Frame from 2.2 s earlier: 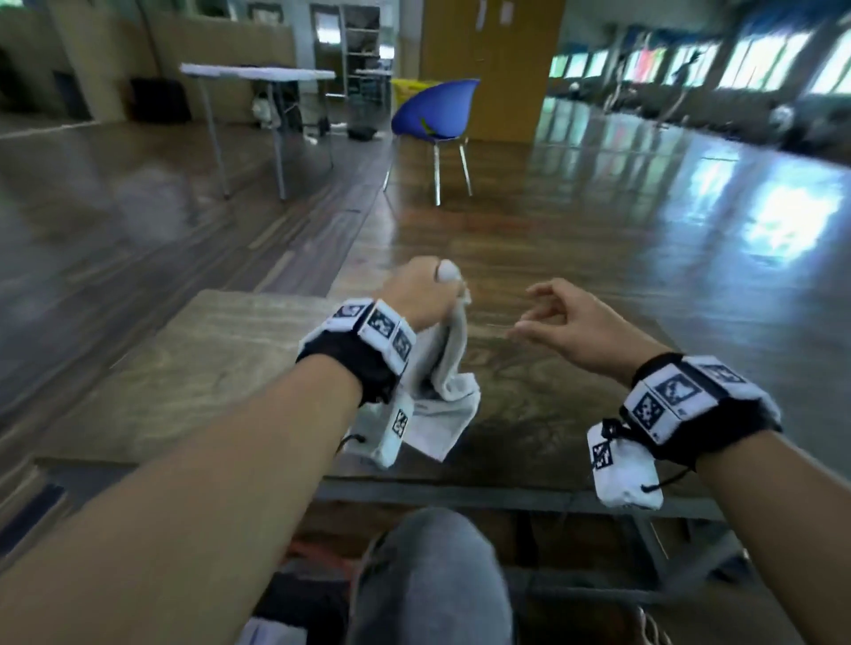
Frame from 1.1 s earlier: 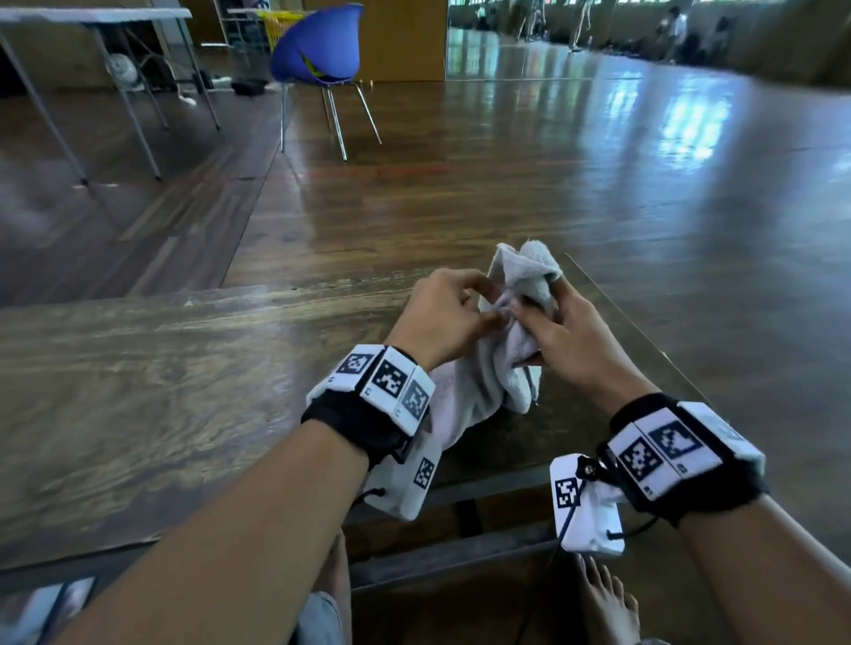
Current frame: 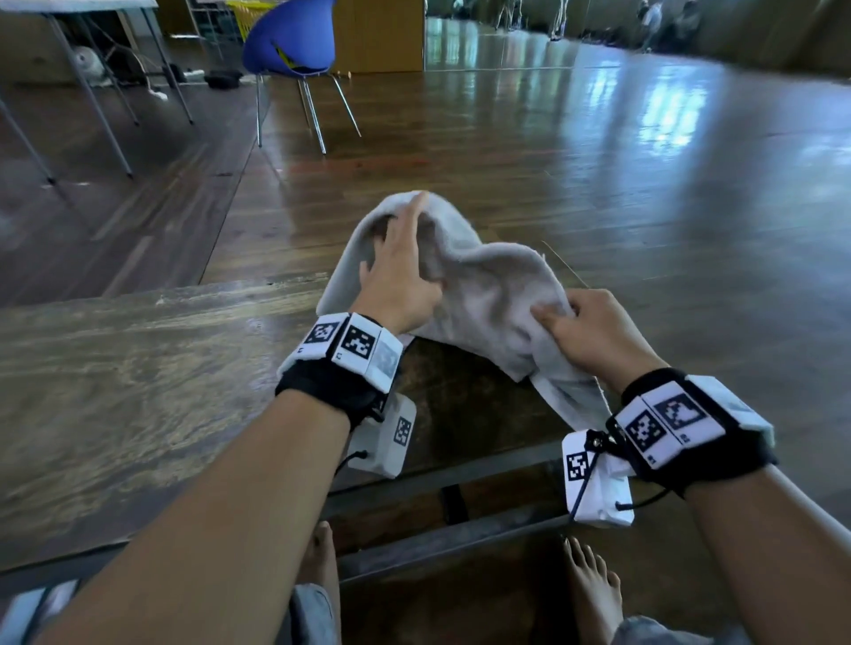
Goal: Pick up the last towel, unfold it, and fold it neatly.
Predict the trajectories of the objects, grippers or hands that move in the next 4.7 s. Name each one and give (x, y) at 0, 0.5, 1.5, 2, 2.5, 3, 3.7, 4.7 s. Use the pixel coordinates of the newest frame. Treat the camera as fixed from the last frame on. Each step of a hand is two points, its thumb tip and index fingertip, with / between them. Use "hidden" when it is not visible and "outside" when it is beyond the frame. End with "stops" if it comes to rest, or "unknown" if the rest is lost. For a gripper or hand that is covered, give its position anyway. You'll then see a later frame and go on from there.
light grey towel with checkered stripe: (476, 295) (476, 302) (486, 330) (499, 320) (438, 383) (417, 393) (380, 223) (357, 224)
left hand: (439, 282)/(426, 193) (495, 338)/(477, 340) (506, 299)/(494, 300) (392, 272)/(397, 291) (377, 324)/(364, 344) (403, 363)/(385, 371) (298, 199)/(309, 199) (274, 191)/(284, 203)
right hand: (533, 301)/(546, 333) (556, 249)/(526, 247) (544, 305)/(557, 245) (613, 284)/(593, 284) (514, 349)/(529, 370) (424, 379)/(424, 379) (466, 189)/(459, 192) (458, 198)/(455, 188)

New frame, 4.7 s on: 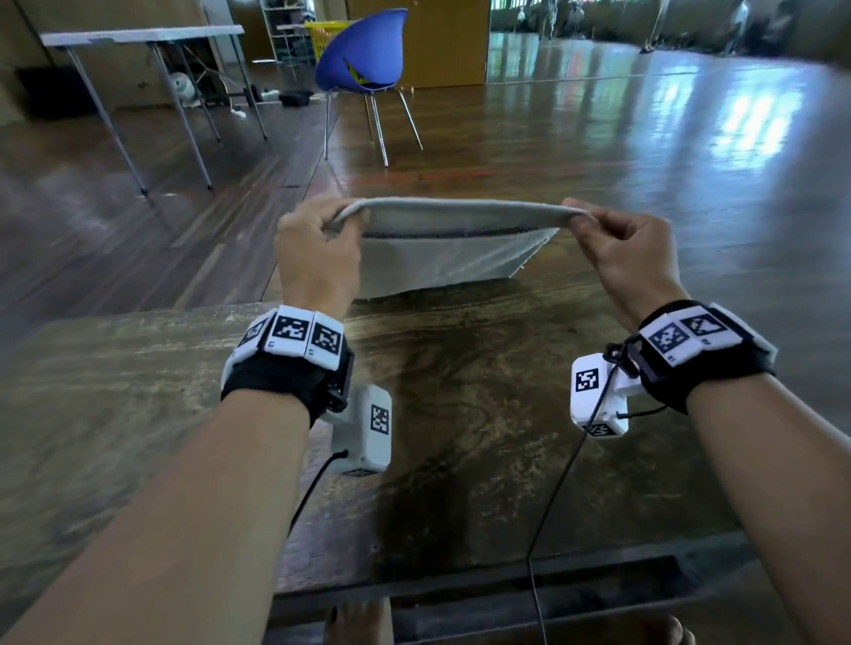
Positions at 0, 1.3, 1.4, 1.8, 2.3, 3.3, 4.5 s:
light grey towel with checkered stripe: (449, 246) (579, 643) (572, 599) (511, 433) (500, 443) (553, 242) (510, 432)
left hand: (363, 208)/(372, 221) (267, 606)/(286, 595) (310, 534)/(315, 538) (381, 308)/(373, 323) (397, 342)/(388, 340) (307, 26)/(346, 19) (388, 381)/(386, 383)
right hand: (569, 217)/(565, 205) outside/(838, 561) (806, 479)/(786, 494) (611, 305)/(621, 314) (561, 331)/(571, 332) outside/(823, 4) (610, 373)/(612, 381)

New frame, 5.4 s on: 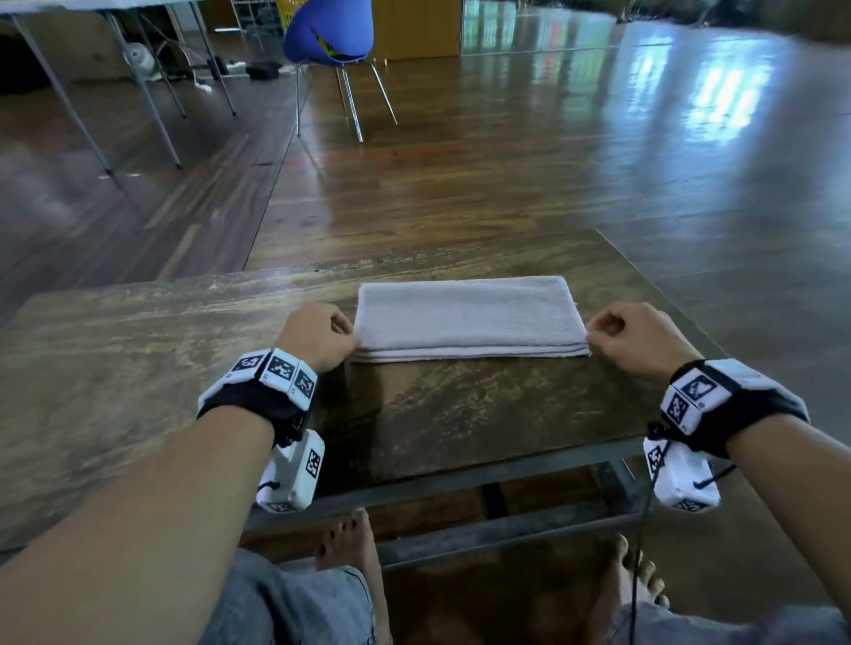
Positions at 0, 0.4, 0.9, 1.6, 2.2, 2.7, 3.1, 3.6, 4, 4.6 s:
light grey towel with checkered stripe: (468, 317) (469, 317) (470, 316) (478, 362) (475, 362) (466, 362) (487, 357) (506, 353) (513, 338) (486, 357)
left hand: (356, 337)/(351, 343) (372, 339)/(348, 349) (359, 329)/(340, 341) (446, 359)/(426, 353) (451, 401)/(431, 326) (444, 372)/(414, 322) (430, 355)/(429, 353) (429, 397)/(453, 389) (465, 320)/(453, 339) (442, 306)/(430, 331)
right hand: (588, 335)/(589, 337) (574, 325)/(595, 348) (580, 319)/(596, 335) (510, 339)/(520, 344) (486, 387)/(494, 323) (495, 367)/(505, 322) (516, 350)/(513, 321) (592, 436)/(529, 365) (532, 403)/(550, 404) (521, 313)/(528, 323)

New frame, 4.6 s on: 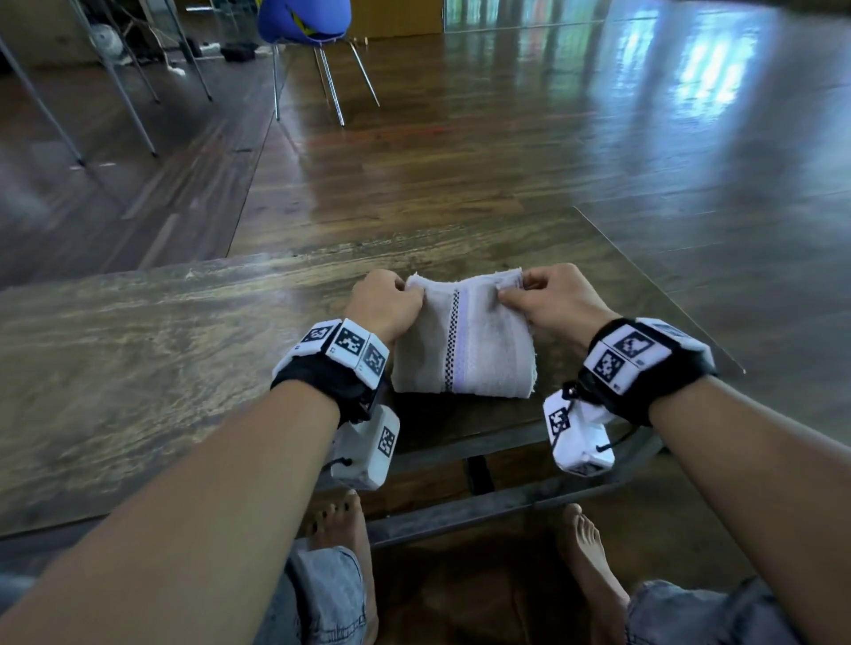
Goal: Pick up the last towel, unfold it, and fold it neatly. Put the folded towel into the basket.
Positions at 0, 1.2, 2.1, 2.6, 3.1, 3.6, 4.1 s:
light grey towel with checkered stripe: (463, 335) (466, 347) (442, 340) (420, 290) outside outside outside
left hand: (418, 286)/(407, 311) (460, 340)/(454, 300) (438, 321)/(376, 320) (415, 259)/(381, 252) outside outside outside
right hand: (497, 290)/(504, 300) (463, 322)/(449, 289) (447, 335)/(490, 298) (444, 247)/(476, 284) outside outside outside

